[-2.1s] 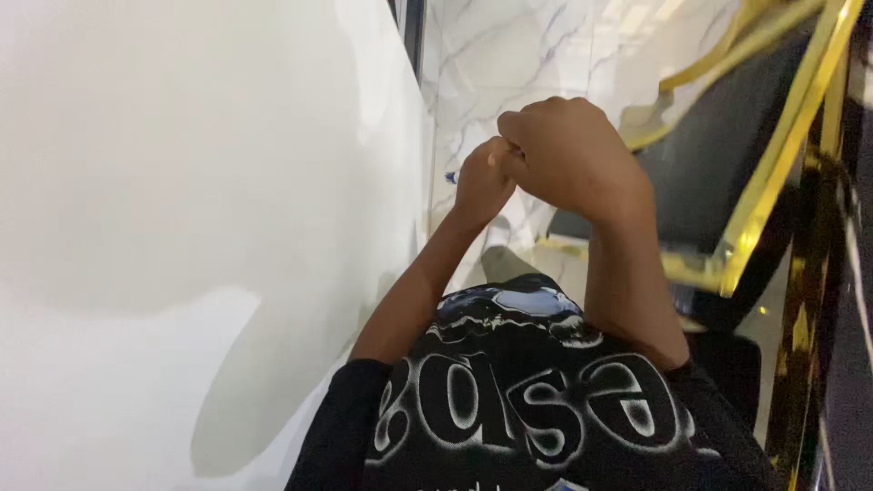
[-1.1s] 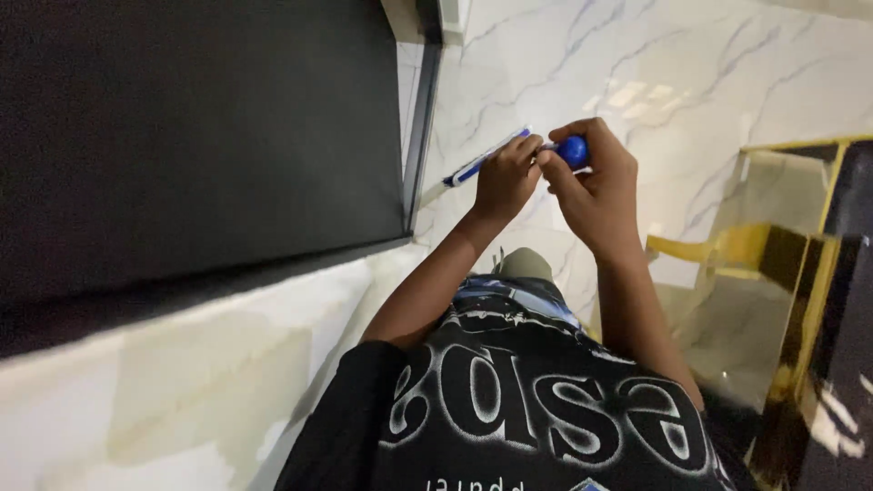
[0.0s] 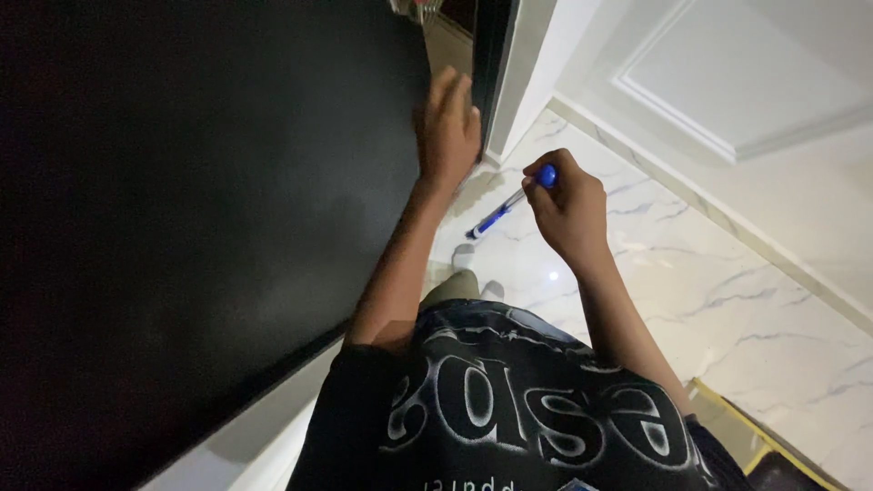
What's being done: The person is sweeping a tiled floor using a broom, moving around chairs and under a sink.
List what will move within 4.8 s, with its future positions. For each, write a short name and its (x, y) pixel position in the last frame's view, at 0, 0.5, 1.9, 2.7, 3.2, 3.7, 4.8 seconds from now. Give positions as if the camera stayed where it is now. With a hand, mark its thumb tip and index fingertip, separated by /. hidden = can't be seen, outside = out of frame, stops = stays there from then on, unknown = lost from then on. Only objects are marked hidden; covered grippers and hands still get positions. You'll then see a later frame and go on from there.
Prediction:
blue broom with metal handle: (516, 199) (506, 142) (539, 155) (547, 233) (570, 270) (562, 263) (425, 312)
black door with silver handle: (218, 198) (191, 176) (224, 186) hidden hidden (217, 288) (217, 288)
left hand: (473, 110)/(463, 79) outside (518, 25)/(504, 20) unknown
right hand: (529, 178)/(535, 173) (528, 118)/(535, 117) (567, 138)/(574, 138) (575, 227)/(577, 221) (594, 253)/(597, 250) (587, 261)/(594, 256) (474, 363)/(476, 371)

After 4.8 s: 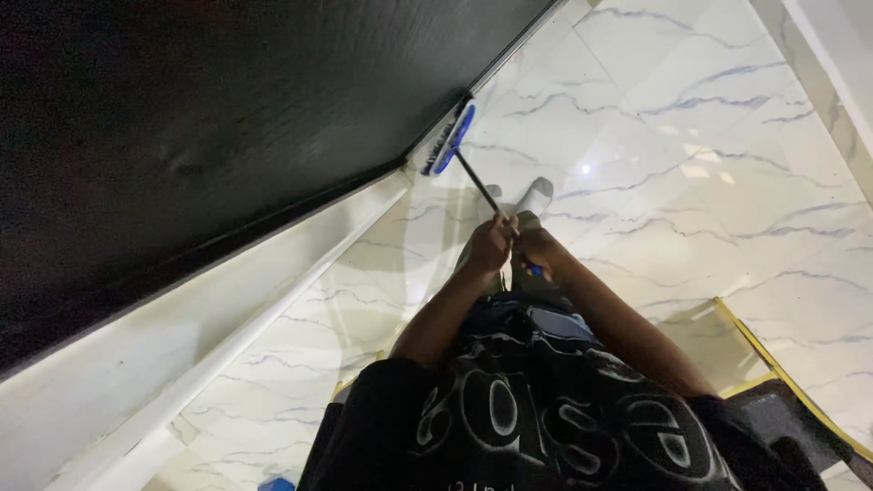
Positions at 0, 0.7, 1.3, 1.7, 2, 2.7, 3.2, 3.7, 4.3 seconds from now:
blue broom with metal handle: (471, 175) (475, 172) (493, 154) (534, 112) (573, 86) (618, 63) (604, 45) (605, 46) (607, 54)
left hand: (515, 238)/(520, 217) (519, 255)/(531, 235) (538, 245)/(542, 216) (573, 205)/(567, 172) (615, 208)/(612, 171) (637, 203)/(651, 157) (635, 176)/(649, 139) (614, 164)/(626, 132) (600, 165)/(608, 139)
right hand: (513, 242)/(513, 252) (515, 261)/(521, 267) (540, 232)/(537, 238) (565, 184)/(563, 188) (614, 182)/(610, 186) (653, 166)/(651, 153) (654, 144)/(641, 136) (632, 147)/(626, 139) (634, 138)/(633, 131)

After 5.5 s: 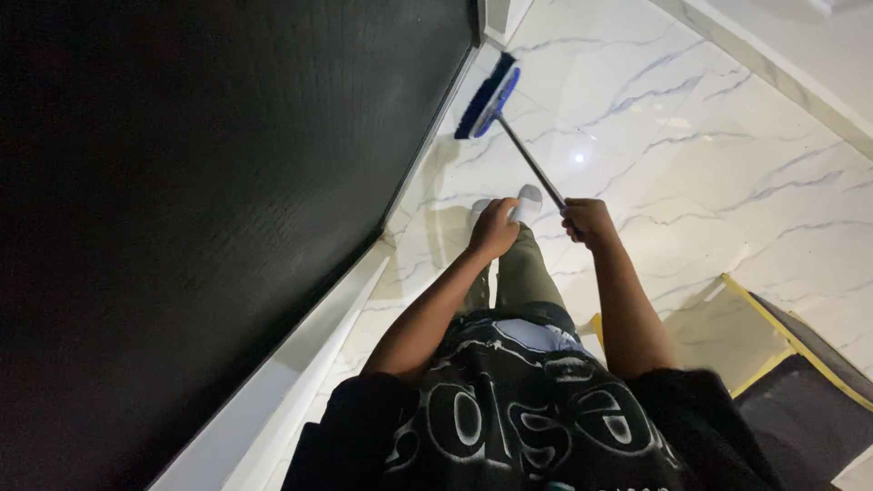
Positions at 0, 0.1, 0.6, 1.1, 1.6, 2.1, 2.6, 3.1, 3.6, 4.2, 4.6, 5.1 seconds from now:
blue broom with metal handle: (510, 132) (520, 139) (518, 134) (495, 129) (562, 151) (570, 79) (582, 41) (602, 14) outside (674, 55) (656, 32) (670, 117)
left hand: (513, 224)/(516, 203) (511, 222)/(515, 201) (510, 222)/(511, 201) (512, 221)/(515, 201) (514, 227)/(516, 207) (538, 202)/(537, 181) (590, 157)/(591, 134) (607, 140)/(609, 117) (607, 134)/(606, 111) (620, 145)/(623, 124) (619, 153)/(622, 130) (608, 144)/(617, 125)
right hand: (562, 210)/(560, 202) (564, 227)/(560, 220) (567, 212)/(569, 204) (546, 200)/(546, 193) (609, 239)/(609, 232) (632, 160)/(631, 149) (669, 128)/(665, 132) (688, 96)/(683, 102) (707, 69)/(706, 70) (728, 166)/(719, 171) (687, 140)/(679, 136) (672, 228)/(659, 231)

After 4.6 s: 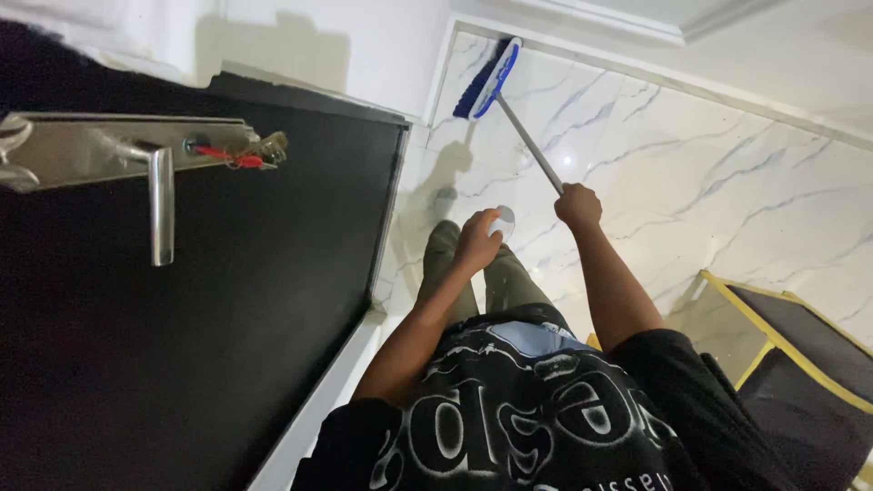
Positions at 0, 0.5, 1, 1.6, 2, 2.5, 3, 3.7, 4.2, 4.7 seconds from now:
blue broom with metal handle: (511, 116) (546, 181) (481, 144) (528, 195) (517, 198) (584, 197) (553, 117) (646, 177) (658, 191) (678, 130)
left hand: (498, 230)/(497, 209) (485, 225)/(491, 207) (457, 206)/(463, 190) (469, 196)/(478, 179) (468, 193)/(478, 179) (490, 188)/(498, 173) (528, 154)/(534, 137) (593, 169)/(605, 154) (610, 165)/(622, 149) (634, 138)/(647, 126)
right hand: (566, 196)/(562, 192) (572, 276)/(566, 279) (504, 233)/(507, 230) (528, 301)/(529, 295) (528, 285)/(530, 284) (585, 303)/(584, 296) (583, 195)/(585, 197) (635, 279)/(634, 272) (648, 282)/(647, 281) (643, 227)/(647, 221)

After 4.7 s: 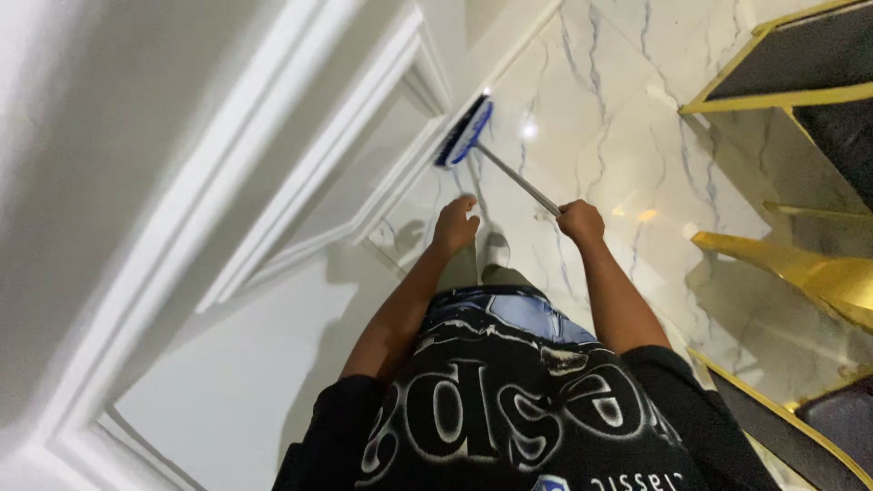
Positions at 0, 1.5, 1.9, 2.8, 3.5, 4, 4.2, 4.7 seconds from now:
blue broom with metal handle: (494, 160) (577, 46) (616, 28) (619, 35) (662, 27) (635, 104) (609, 166) (575, 142)
left hand: (475, 216)/(473, 199) (538, 139)/(538, 123) (549, 128)/(551, 112) (561, 123)/(564, 108) (571, 127)/(572, 111) (534, 155)/(538, 140) (524, 169)/(531, 153) (486, 195)/(494, 181)
right hand: (561, 218)/(560, 208) (644, 112)/(637, 103) (676, 109)/(674, 99) (667, 114)/(664, 121) (673, 132)/(668, 134) (640, 193)/(640, 193) (617, 249)/(617, 249) (577, 231)/(578, 229)

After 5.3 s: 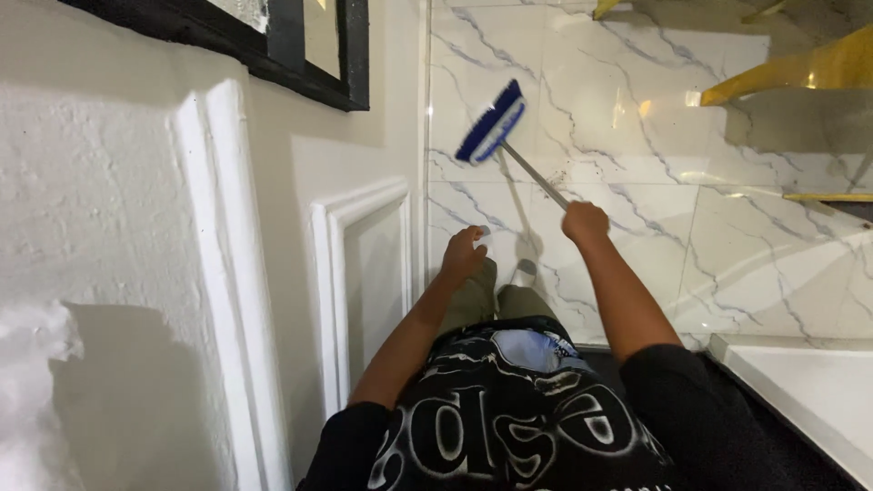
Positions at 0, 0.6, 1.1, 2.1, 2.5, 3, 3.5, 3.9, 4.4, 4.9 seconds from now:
blue broom with metal handle: (514, 154) (569, 195) (551, 220) (562, 219) (643, 228) (689, 193) (572, 130) (694, 149) (615, 64) (716, 132)
left hand: (484, 246)/(481, 228) (508, 250)/(507, 233) (524, 264)/(522, 246) (572, 270)/(569, 252) (580, 270)/(577, 255) (606, 247)/(605, 229) (565, 182)/(566, 165) (588, 157)/(592, 141) (593, 150)/(595, 136) (616, 166)/(618, 151)
right hand: (573, 217)/(573, 217) (637, 275)/(636, 267) (616, 274)/(614, 273) (629, 270)/(622, 267) (715, 281)/(713, 281) (747, 277)/(743, 275) (630, 188)/(625, 189) (749, 211)/(747, 216) (671, 148)/(667, 146) (759, 209)/(761, 212)

